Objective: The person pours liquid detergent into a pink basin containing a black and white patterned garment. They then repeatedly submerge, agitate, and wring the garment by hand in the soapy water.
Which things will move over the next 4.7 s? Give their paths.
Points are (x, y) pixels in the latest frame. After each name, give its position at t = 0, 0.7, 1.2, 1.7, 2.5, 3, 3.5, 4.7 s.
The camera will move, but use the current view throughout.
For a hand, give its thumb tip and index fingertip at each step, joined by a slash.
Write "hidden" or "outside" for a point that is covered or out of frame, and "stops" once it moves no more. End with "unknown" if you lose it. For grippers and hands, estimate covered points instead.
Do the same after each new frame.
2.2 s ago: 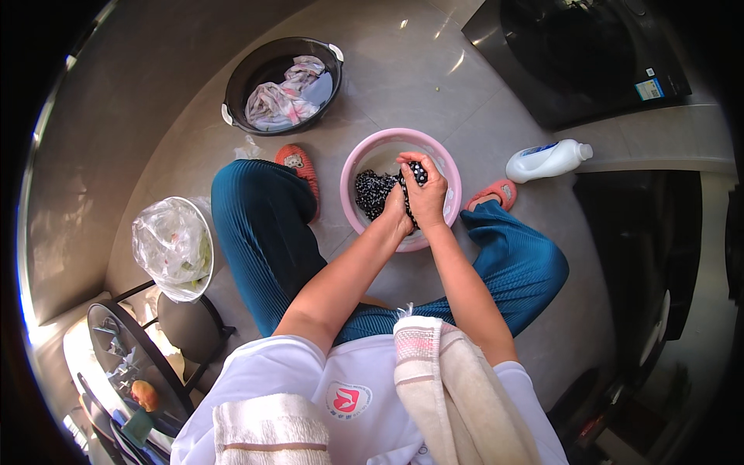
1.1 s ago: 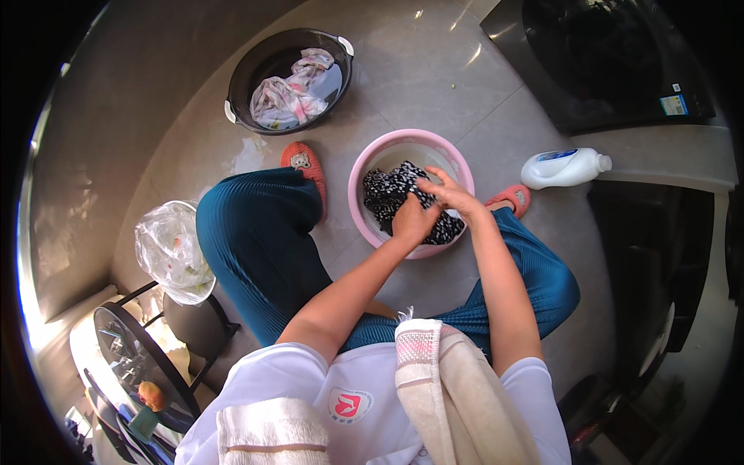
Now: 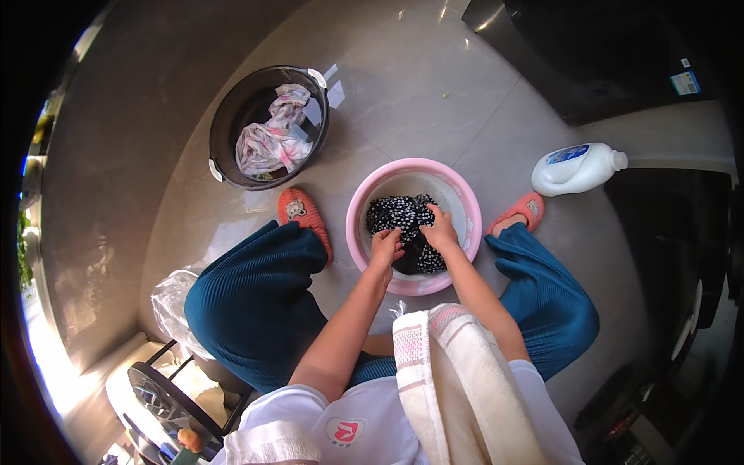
black and white patterned garment: (406, 227) (407, 260) (403, 259) (423, 253) (409, 229) (406, 223) (396, 264) (426, 246)
left hand: (399, 226)/(393, 230) (397, 222)/(409, 231) (409, 226)/(420, 232) (415, 233)/(415, 234) (394, 223)/(383, 221) (389, 221)/(374, 221) (387, 217)/(414, 222) (411, 225)/(425, 229)
right hand: (421, 228)/(429, 206) (379, 305)/(379, 290) (400, 269)/(415, 267) (435, 233)/(435, 245) (410, 226)/(425, 194) (414, 227)/(421, 199) (397, 299)/(380, 277) (436, 216)/(440, 225)

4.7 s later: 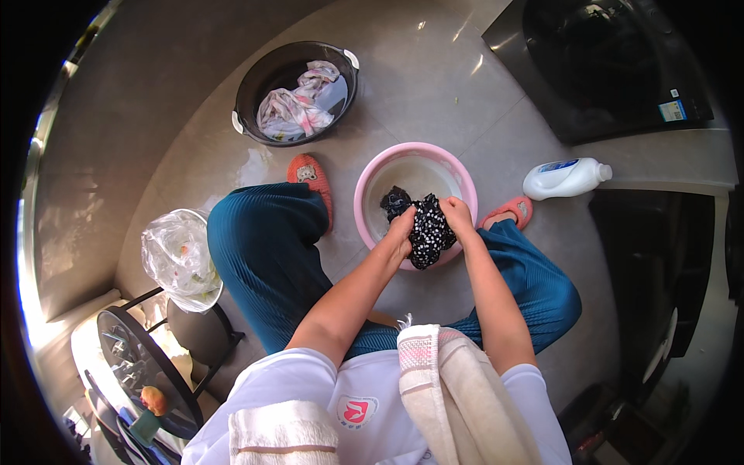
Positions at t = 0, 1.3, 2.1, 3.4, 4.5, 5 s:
black and white patterned garment: (424, 226) (407, 213) (408, 215) (413, 208) (439, 219) (437, 220)
left hand: (413, 204)/(426, 210) (385, 180)/(398, 189) (404, 192)/(415, 200) (401, 237)/(396, 235) (421, 214)/(425, 189) (422, 195)/(426, 182)
right hand: (438, 198)/(440, 207) (404, 208)/(407, 196) (401, 221)/(414, 213) (422, 240)/(439, 225) (470, 190)/(461, 189) (459, 192)/(458, 187)

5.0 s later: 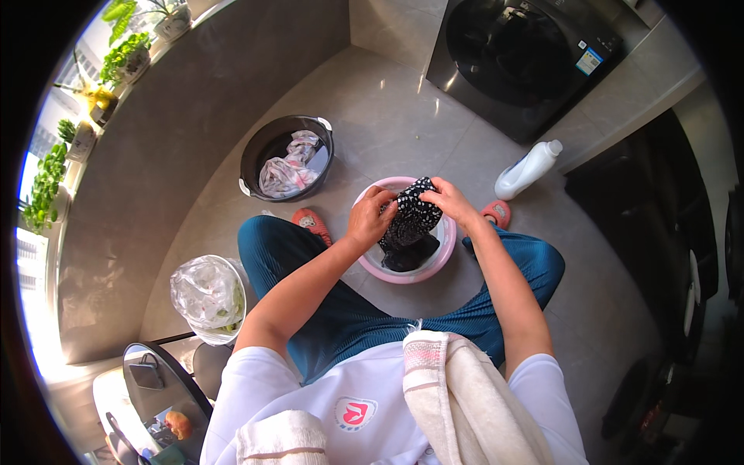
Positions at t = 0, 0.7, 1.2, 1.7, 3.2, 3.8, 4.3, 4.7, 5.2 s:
black and white patterned garment: (410, 221) (400, 226) (409, 229) (398, 234) (404, 234) (414, 220) (404, 226) (403, 222) (423, 153)
left hand: (393, 203)/(394, 194) (391, 192)/(392, 192) (411, 202)/(403, 210) (402, 187)/(404, 203) (408, 215)/(401, 208) (385, 206)/(385, 211) (408, 202)/(408, 207) (386, 201)/(373, 189) (405, 226)/(387, 168)
right hand: (421, 195)/(421, 192) (411, 209)/(420, 206) (435, 195)/(436, 191) (408, 219)/(414, 207) (413, 221)/(411, 208) (468, 191)/(458, 189) (401, 223)/(410, 198) (416, 204)/(415, 194) (472, 119)/(460, 102)

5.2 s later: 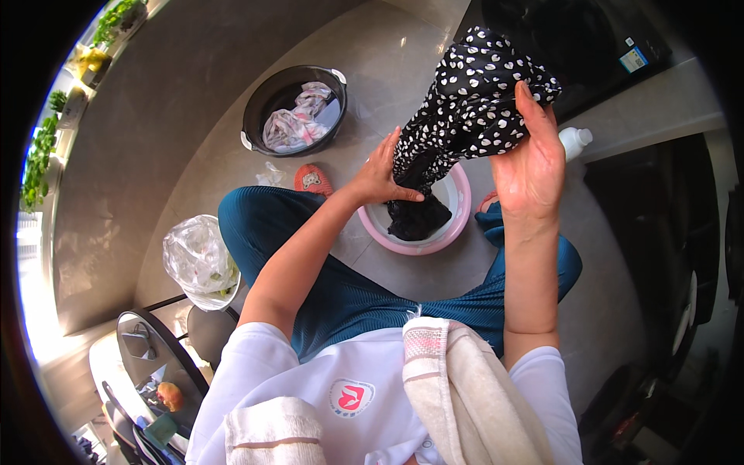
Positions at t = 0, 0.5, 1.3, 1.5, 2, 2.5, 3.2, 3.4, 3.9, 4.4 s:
black and white patterned garment: (453, 122) (429, 181) (407, 205) (407, 212) (407, 197) (409, 201) (393, 199) (390, 194) (391, 195) (413, 201)
left hand: (420, 197)/(406, 131) (392, 178)/(387, 174) (406, 197)/(404, 179) (406, 200)/(404, 181) (403, 191)/(395, 188) (405, 169)/(422, 178) (404, 173)/(416, 179) (403, 173)/(417, 184) (406, 176)/(415, 186) (399, 173)/(397, 179)
right hand: (526, 96)/(513, 72) (485, 157)/(489, 152) (418, 191)/(425, 181) (417, 193)/(425, 183) (424, 189)/(433, 188) (418, 195)/(431, 192) (407, 187)/(415, 180) (394, 197)/(406, 193) (394, 195)/(406, 194) (442, 179)/(442, 182)

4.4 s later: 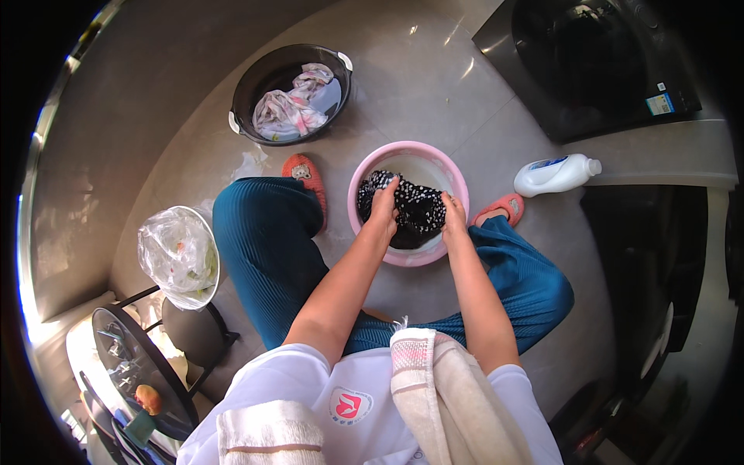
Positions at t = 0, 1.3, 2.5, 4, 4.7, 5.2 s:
black and white patterned garment: (408, 209) (394, 203) (396, 208) stops
left hand: (398, 178)/(395, 183) (400, 193)/(405, 201) (404, 189)/(412, 195) (444, 236)/(426, 216) (404, 208)/(404, 212) (380, 192)/(399, 202)
right hand: (442, 189)/(441, 191) (387, 216)/(398, 212) (412, 184)/(422, 186) (413, 207)/(415, 187) (410, 193)/(432, 191) (400, 213)/(408, 201)

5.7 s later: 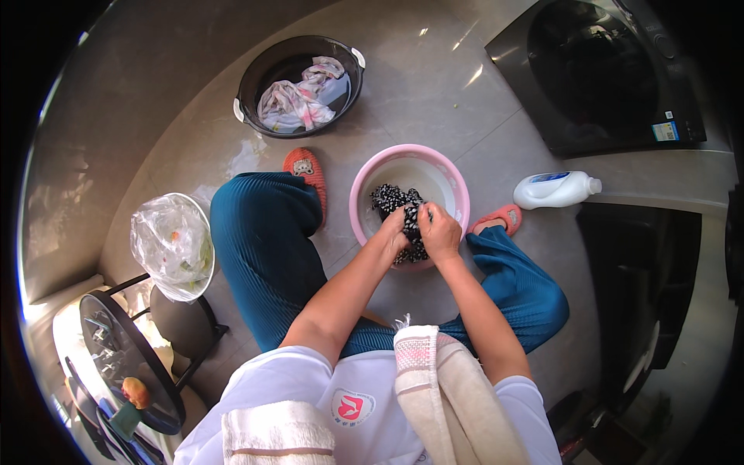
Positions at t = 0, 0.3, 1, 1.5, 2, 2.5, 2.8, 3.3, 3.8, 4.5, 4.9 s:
black and white patterned garment: (403, 217) (403, 212) (406, 216) (412, 219) (406, 220) (416, 226) (405, 216) (406, 216) (405, 211) (436, 218) (444, 201)
left hand: (415, 204)/(420, 206) (414, 204)/(421, 205) (444, 223)/(429, 221) (389, 191)/(409, 205) (406, 202)/(413, 206) (385, 202)/(398, 203) (381, 196)/(373, 195) (395, 209)/(391, 183) (387, 214)/(384, 183) (430, 190)/(453, 171) (444, 173)/(456, 149)
right hand: (420, 207)/(424, 210) (420, 210)/(426, 214) (423, 201)/(427, 194) (414, 225)/(420, 199) (402, 218)/(413, 206) (426, 199)/(431, 200) (411, 204)/(425, 183) (413, 202)/(426, 188) (419, 210)/(427, 185) (463, 190)/(476, 166) (449, 217)/(486, 184)

